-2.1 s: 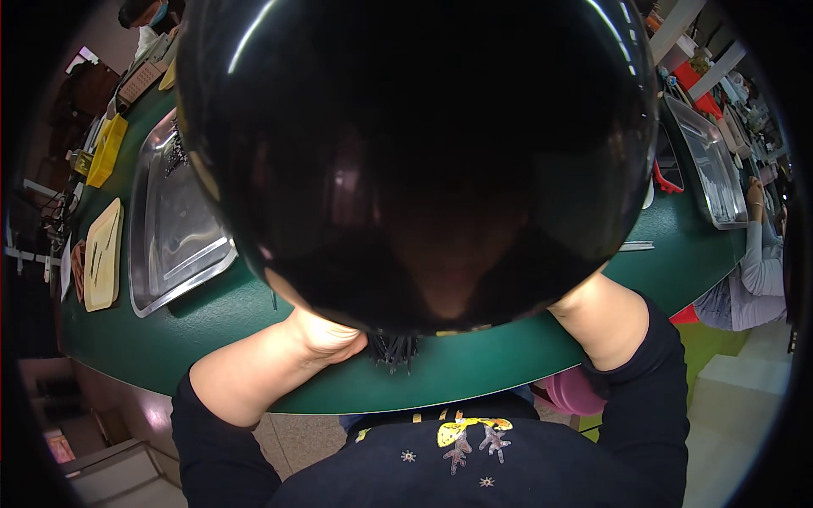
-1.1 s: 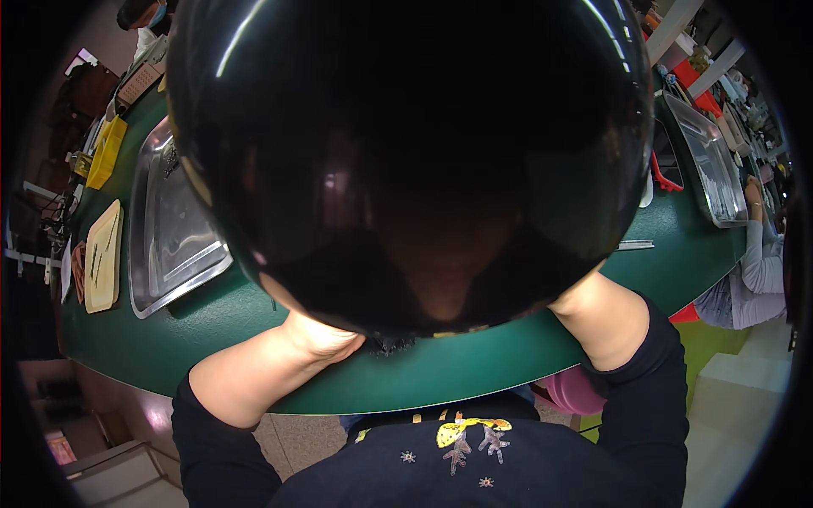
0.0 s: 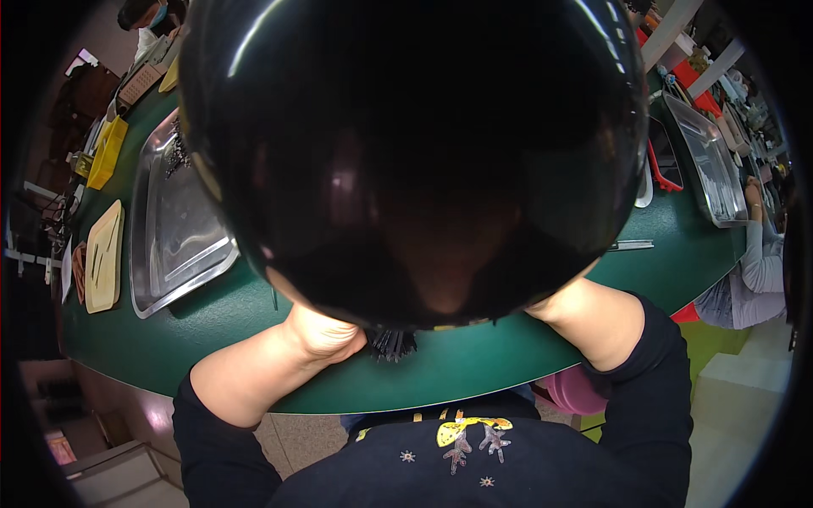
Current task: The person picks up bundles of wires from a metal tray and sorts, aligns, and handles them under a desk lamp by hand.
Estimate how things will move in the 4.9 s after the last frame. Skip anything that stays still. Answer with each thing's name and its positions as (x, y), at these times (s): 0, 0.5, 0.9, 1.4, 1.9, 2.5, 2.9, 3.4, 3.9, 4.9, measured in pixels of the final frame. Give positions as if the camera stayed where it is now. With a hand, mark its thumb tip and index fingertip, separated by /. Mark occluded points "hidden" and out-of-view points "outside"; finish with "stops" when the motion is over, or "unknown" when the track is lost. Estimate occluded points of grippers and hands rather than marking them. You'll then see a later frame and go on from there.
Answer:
bundle of black wires: (391, 343) (392, 345) (400, 338) (434, 334) (473, 312) (498, 349) (506, 396) (507, 416) (498, 418) (509, 414)
single black wire: hidden hidden hidden (321, 256) (321, 256) (321, 256) (321, 256) (321, 256) (341, 254) (333, 252)
left hand: (397, 277)/(394, 265) (388, 268)/(393, 250) (404, 293)/(409, 283) (447, 350)/(457, 322) (470, 334)/(473, 306) (484, 350)/(478, 331) (493, 367)/(483, 359) (502, 379)/(498, 386) (497, 378)/(484, 384) (501, 376)/(502, 382)
right hand: (457, 206)/(444, 236) (464, 216)/(447, 235) (442, 217)/(440, 249) (466, 213)/(461, 215) (591, 113)/(594, 103) (522, 152)/(517, 146) (447, 256)/(434, 241) (378, 279)/(344, 250) (388, 280)/(361, 253) (395, 269)/(361, 261)

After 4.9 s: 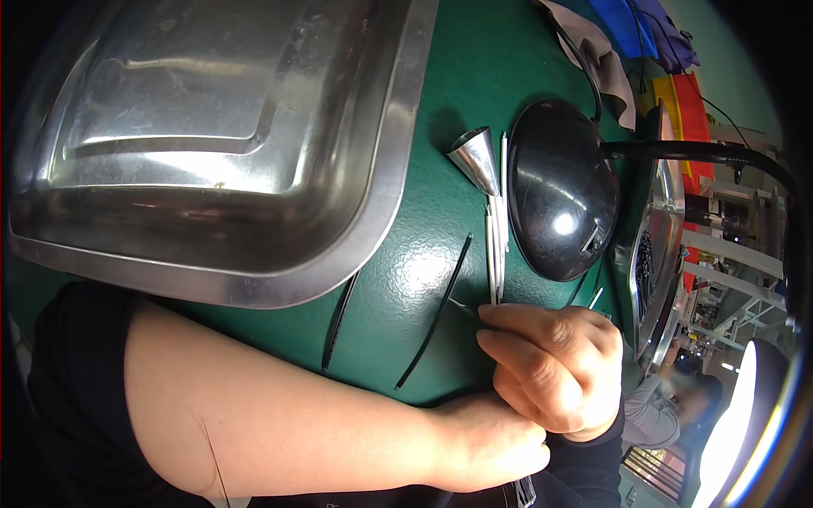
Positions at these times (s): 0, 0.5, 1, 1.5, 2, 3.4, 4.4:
bundle of black wires: (522, 490) (520, 491) (518, 490) (516, 488) (513, 485) (513, 373) (483, 425)
single black wire: (480, 317) (474, 319) (518, 323) (533, 327) (542, 339) (511, 345) hidden
left hand: (525, 461)/(510, 458) (516, 464)/(508, 457) (520, 466)/(504, 458) (520, 462)/(504, 455) (516, 461)/(505, 452) (536, 400)/(529, 393) (526, 385)/(541, 364)
right hand: (505, 349)/(494, 337) (475, 336)/(499, 317) (504, 335)/(528, 334) (511, 328)/(535, 330) (522, 337)/(533, 335) (576, 376)/(560, 350) (587, 367)/(608, 297)

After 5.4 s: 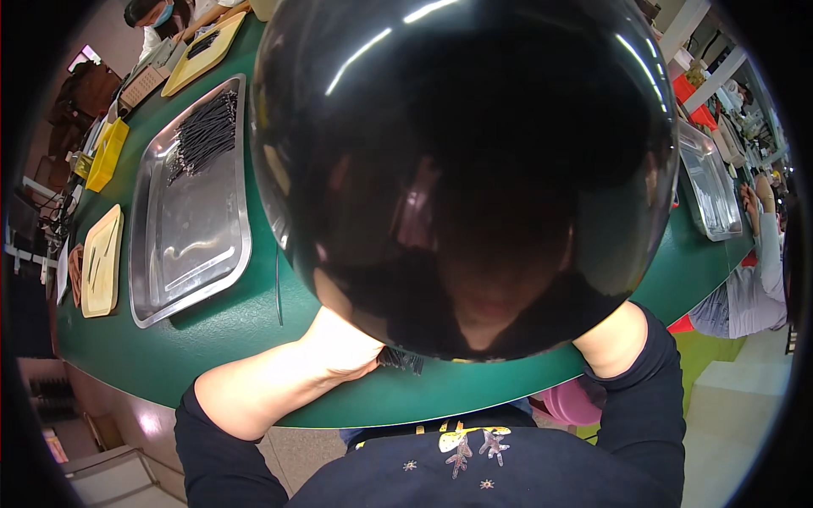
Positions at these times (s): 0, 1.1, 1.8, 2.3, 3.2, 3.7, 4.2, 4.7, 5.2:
left hand: (410, 299)/(419, 290) (456, 331)/(457, 339) (452, 303)/(456, 295) (432, 289)/(439, 277) (458, 301)/(469, 292) (445, 305)/(452, 292) (440, 295)/(449, 286) (437, 299)/(445, 301) (434, 289)/(438, 279)
right hand: (483, 259)/(449, 259) (507, 231)/(484, 226) (497, 267)/(487, 249) (472, 271)/(459, 266) (477, 276)/(475, 278) (473, 239)/(474, 254) (475, 250)/(465, 222) (471, 239)/(460, 259) (463, 269)/(452, 269)

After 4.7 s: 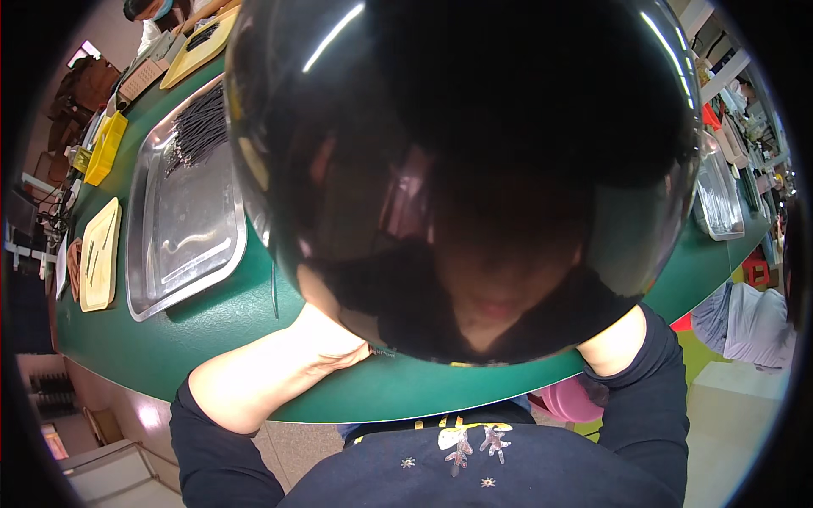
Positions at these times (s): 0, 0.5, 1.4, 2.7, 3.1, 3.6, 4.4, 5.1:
left hand: (424, 290)/(432, 292) (422, 280)/(426, 271) (414, 295)/(437, 298) (413, 288)/(418, 301) (400, 279)/(409, 299) (390, 281)/(410, 290) (411, 297)/(422, 303) (392, 291)/(409, 290)
right hand: (457, 229)/(447, 250) (450, 259)/(439, 260) (476, 199)/(445, 215) (481, 245)/(470, 218) (475, 240)/(471, 214) (434, 229)/(425, 262) (459, 260)/(448, 276) (458, 250)/(461, 266)

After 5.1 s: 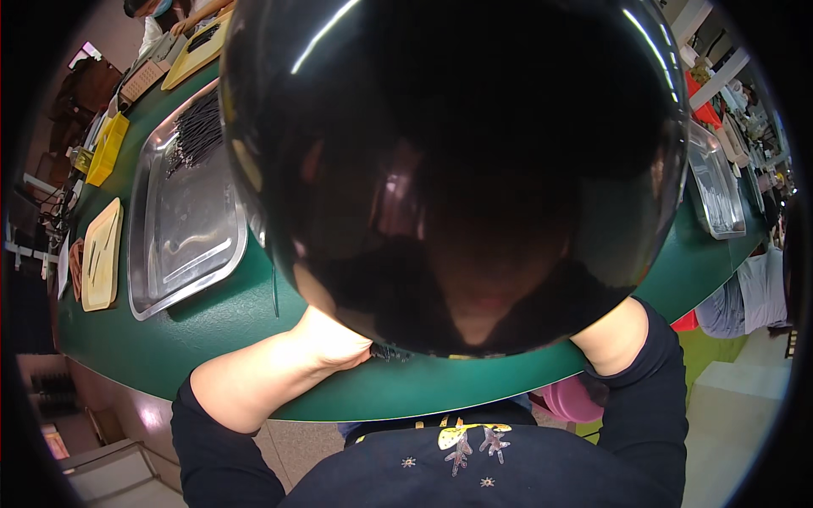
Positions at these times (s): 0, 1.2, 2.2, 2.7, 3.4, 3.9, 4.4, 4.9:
left hand: (394, 293)/(411, 291) (405, 291)/(412, 299) (415, 287)/(413, 297) (396, 291)/(401, 299) (435, 309)/(445, 305) (411, 288)/(426, 288) (423, 302)/(430, 305) (411, 291)/(428, 294)
right hand: (461, 250)/(464, 266) (455, 234)/(451, 250) (465, 226)/(468, 222) (447, 226)/(437, 245) (457, 232)/(453, 253) (474, 233)/(474, 267) (443, 273)/(433, 262) (480, 215)/(464, 243)

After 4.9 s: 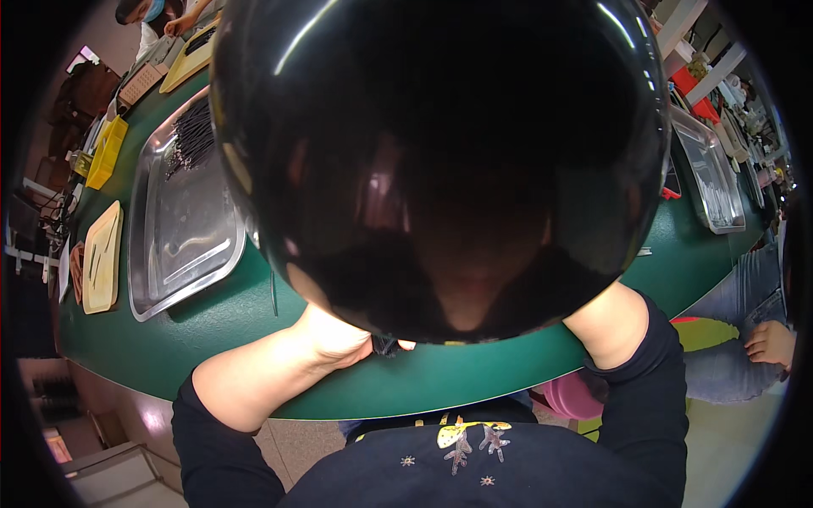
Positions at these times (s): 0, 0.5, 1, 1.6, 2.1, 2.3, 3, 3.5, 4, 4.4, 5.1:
bundle of black wires: (385, 345) (390, 347) (385, 347) (398, 350) (393, 348) (392, 347) (392, 347) (387, 351) (389, 349) (406, 357) (388, 347)
left hand: (405, 286)/(422, 289) (413, 292)/(428, 286) (383, 276)/(399, 272) (409, 287)/(434, 292) (433, 303)/(442, 307) (416, 295)/(428, 297) (411, 286)/(414, 287) (397, 281)/(417, 287) (393, 279)/(411, 270) (442, 302)/(468, 309) (406, 281)/(416, 278)
right hand: (471, 212)/(456, 240) (458, 213)/(447, 237) (455, 237)/(459, 234) (432, 252)/(423, 263) (427, 238)/(420, 244) (429, 257)/(428, 262) (445, 213)/(436, 245) (431, 249)/(426, 259) (432, 232)/(432, 269) (442, 239)/(439, 250) (439, 219)/(438, 245)

